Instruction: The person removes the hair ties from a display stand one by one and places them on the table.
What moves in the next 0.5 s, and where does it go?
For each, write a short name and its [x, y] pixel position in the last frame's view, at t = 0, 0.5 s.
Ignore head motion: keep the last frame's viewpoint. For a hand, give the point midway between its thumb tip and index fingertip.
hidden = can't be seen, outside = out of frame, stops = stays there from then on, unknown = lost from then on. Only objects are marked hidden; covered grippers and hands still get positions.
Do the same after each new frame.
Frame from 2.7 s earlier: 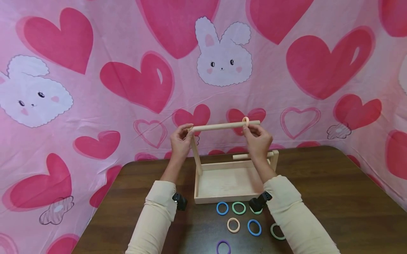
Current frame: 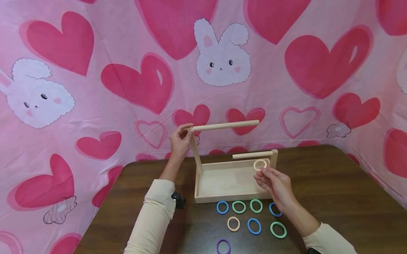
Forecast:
pale peach hair tie: [260, 165] [255, 189]
right hand: [263, 170] [260, 195]

